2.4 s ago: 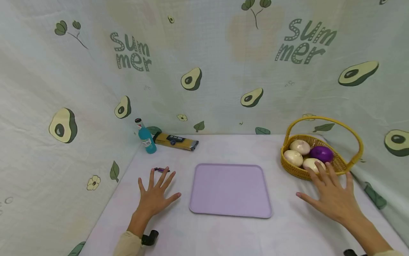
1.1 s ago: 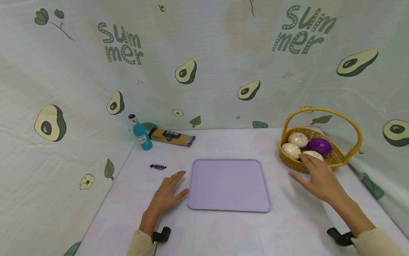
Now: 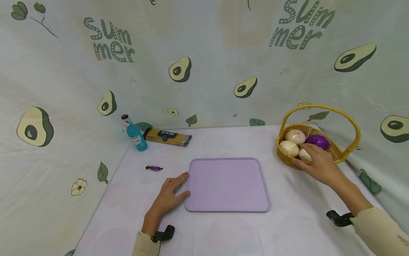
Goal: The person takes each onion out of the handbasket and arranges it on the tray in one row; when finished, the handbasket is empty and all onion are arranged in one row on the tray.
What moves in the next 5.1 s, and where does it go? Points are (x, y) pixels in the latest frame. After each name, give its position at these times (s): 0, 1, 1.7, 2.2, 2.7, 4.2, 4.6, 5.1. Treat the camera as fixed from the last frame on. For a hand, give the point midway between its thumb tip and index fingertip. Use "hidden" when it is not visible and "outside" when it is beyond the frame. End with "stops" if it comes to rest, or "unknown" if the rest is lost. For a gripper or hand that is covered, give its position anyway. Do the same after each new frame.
right hand: (301, 153) (298, 147) (295, 147) (293, 148) (293, 147) (298, 143) (298, 144) (295, 145)

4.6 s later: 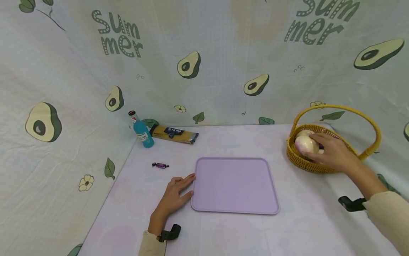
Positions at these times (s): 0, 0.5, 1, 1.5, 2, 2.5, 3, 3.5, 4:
white onion: (307, 146) (304, 146) (301, 146) (297, 148) (292, 149) (289, 150) (285, 151) (283, 153) (281, 154)
right hand: (311, 146) (309, 147) (305, 148) (301, 150) (295, 151) (293, 152) (290, 154) (288, 155) (285, 156)

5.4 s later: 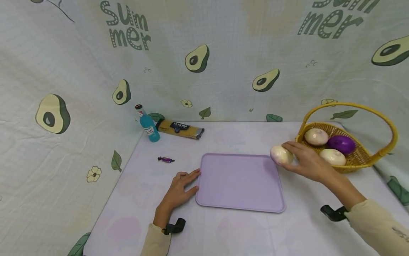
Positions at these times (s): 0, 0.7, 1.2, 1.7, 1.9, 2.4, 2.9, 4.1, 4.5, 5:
white onion: (282, 155) (277, 157) (275, 158) (272, 159) (271, 159) (267, 159) (264, 160) (251, 163) (247, 163) (240, 164)
right hand: (285, 157) (281, 160) (279, 161) (276, 161) (275, 161) (271, 161) (267, 162) (254, 164) (249, 164) (242, 165)

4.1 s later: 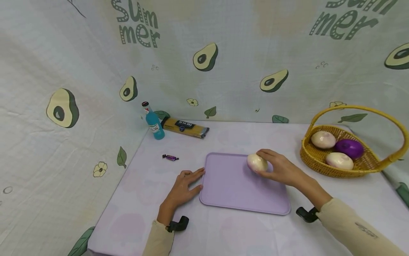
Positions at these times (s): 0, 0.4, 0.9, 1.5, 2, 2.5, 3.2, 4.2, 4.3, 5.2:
white onion: (258, 164) (253, 163) (246, 164) (240, 163) (234, 161) (230, 161) (221, 159) (213, 158) stops
right hand: (260, 165) (255, 165) (248, 165) (241, 164) (235, 163) (230, 161) (221, 160) (213, 158) stops

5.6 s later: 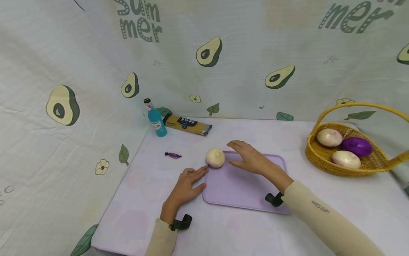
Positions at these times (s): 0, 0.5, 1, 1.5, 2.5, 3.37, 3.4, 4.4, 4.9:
right hand: (230, 155) (245, 156) (261, 154) (274, 154) (298, 152) (318, 149) (318, 150) (334, 148) (344, 150)

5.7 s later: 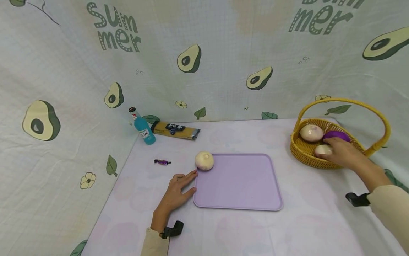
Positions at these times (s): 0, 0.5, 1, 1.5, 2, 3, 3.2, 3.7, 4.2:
white onion: (325, 151) (326, 151) (325, 150) (325, 146) (321, 144) (309, 145) (307, 145) (300, 147) (292, 149)
right hand: (327, 148) (327, 150) (327, 150) (327, 144) (323, 141) (311, 142) (308, 143) (300, 146) (294, 148)

